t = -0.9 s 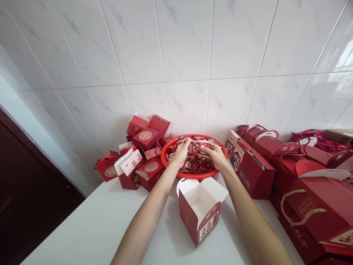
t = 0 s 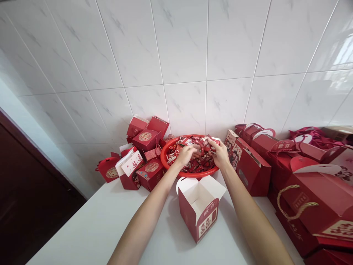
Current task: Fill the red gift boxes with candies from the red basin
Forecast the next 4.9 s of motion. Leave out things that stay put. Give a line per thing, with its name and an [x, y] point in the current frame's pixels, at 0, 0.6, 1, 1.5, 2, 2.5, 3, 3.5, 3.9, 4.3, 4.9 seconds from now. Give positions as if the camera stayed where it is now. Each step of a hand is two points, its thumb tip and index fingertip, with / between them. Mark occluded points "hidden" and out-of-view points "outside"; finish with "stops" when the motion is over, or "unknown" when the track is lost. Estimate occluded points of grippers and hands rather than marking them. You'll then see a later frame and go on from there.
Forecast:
red gift box with cream label and rounded flaps: [199, 208] [199, 208] [199, 208] [199, 208] [199, 208] [199, 208] [199, 208] [201, 213] [194, 225] [191, 228] [196, 225]
bunch of red and white candy packets: [212, 142] [215, 142] [214, 141] [214, 142] [210, 143] [203, 145] [202, 187] [204, 209] hidden hidden hidden
small orange-red wrapped candy: hidden hidden hidden [198, 158] [188, 151] [186, 158] [195, 217] hidden hidden hidden hidden
left hand: [198, 148]/[203, 150] [204, 170]/[204, 171] [207, 169]/[208, 166] [198, 162]/[200, 158] [196, 152]/[194, 150] [191, 163]/[190, 157] [180, 192]/[179, 186] [182, 204]/[186, 185] [188, 207]/[191, 186] [187, 217]/[186, 206] [192, 221]/[189, 208]
right hand: [206, 139]/[209, 140] [208, 138]/[211, 140] [208, 138]/[210, 140] [207, 138]/[208, 139] [204, 140]/[204, 140] [198, 149]/[197, 145] [185, 179]/[197, 181] [207, 184]/[212, 179] [194, 210]/[195, 204] [199, 246]/[195, 219] [197, 213]/[199, 200]

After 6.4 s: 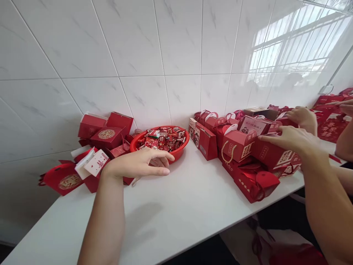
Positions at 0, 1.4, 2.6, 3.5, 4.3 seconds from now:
red gift box with gold emblem and rope handles: [121, 153] [121, 153] [169, 168] [163, 195] [167, 183]
left hand: [172, 171]/[174, 161] [94, 185]/[88, 185] [163, 191]/[155, 155] [156, 174]/[156, 163] [157, 195]/[161, 165]
right hand: [258, 134]/[273, 136] [217, 166]/[214, 151] [181, 156]/[187, 165] [178, 176]/[164, 174] [179, 175]/[174, 172]

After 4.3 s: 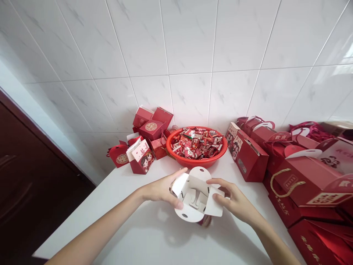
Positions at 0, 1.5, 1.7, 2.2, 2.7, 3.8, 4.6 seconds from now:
red gift box with gold emblem and rope handles: [196, 197] [199, 188] [199, 192] [201, 203] [210, 188] [209, 183] [213, 184]
left hand: [185, 210]/[193, 171] [190, 202]/[191, 163] [191, 199]/[191, 163] [192, 202]/[195, 172] [187, 174]/[188, 168] [191, 146]/[191, 146] [227, 165]/[225, 165]
right hand: [212, 193]/[206, 185] [216, 186]/[210, 177] [216, 190]/[210, 181] [219, 195]/[211, 183] [224, 185]/[218, 178] [218, 186]/[214, 178] [229, 173]/[228, 173]

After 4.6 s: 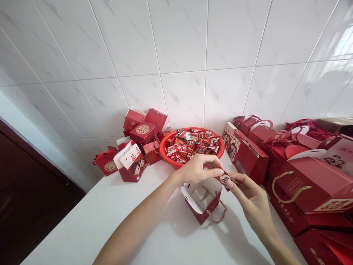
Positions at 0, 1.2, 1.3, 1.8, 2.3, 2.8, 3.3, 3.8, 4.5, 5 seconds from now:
bunch of red cartoon candy packets: [225, 179] [228, 177] [231, 181] [237, 176] [236, 176] [234, 177] [235, 176] [235, 176] [203, 188] [202, 197]
orange-red wrapped candies: hidden hidden hidden hidden hidden hidden [184, 145] [205, 175] hidden hidden
left hand: [225, 172]/[222, 171] [227, 166]/[225, 170] [230, 166]/[231, 169] [189, 154]/[190, 154] [191, 164]/[196, 159] [188, 151]/[190, 148] [188, 146]/[191, 142] [206, 166]/[214, 163] [191, 193]/[197, 178] [190, 199]/[199, 178]
right hand: [228, 181]/[226, 179] [235, 181]/[231, 176] [237, 180]/[232, 178] [245, 172]/[240, 174] [244, 173]/[239, 175] [241, 173]/[237, 175] [242, 172]/[238, 175] [242, 172]/[238, 175] [208, 176]/[207, 170] [221, 197]/[217, 184]

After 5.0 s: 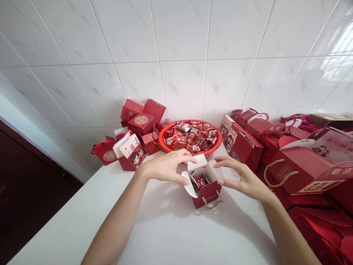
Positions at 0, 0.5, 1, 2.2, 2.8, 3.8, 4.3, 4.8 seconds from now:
red gift box with gold emblem and rope handles: [203, 185] [205, 187] [200, 185] [196, 195] [221, 220] outside outside outside
left hand: [189, 183]/[197, 166] [190, 199]/[204, 185] [203, 176]/[209, 171] [192, 181]/[184, 180] [216, 185]/[222, 169] [222, 216]/[233, 201] [214, 191]/[221, 182] [126, 137]/[128, 133]
right hand: [218, 181]/[214, 170] [212, 179]/[212, 163] [209, 181]/[207, 183] [243, 189]/[228, 174] [231, 192]/[221, 169] outside unknown

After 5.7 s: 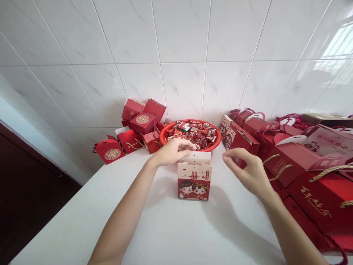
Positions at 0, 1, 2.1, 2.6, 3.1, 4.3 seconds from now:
handful of red wrapped candies: hidden hidden [201, 135] [204, 132] [198, 133] [207, 128]
left hand: [195, 153]/[196, 151] [194, 152]/[190, 149] [194, 139]/[195, 135] [192, 129]/[192, 131] [189, 124]/[194, 124] [193, 135]/[194, 137]
right hand: [225, 158]/[225, 160] [198, 136]/[197, 136] [200, 134]/[202, 136] [201, 129]/[200, 130] [193, 135]/[198, 134] [203, 123]/[206, 129]

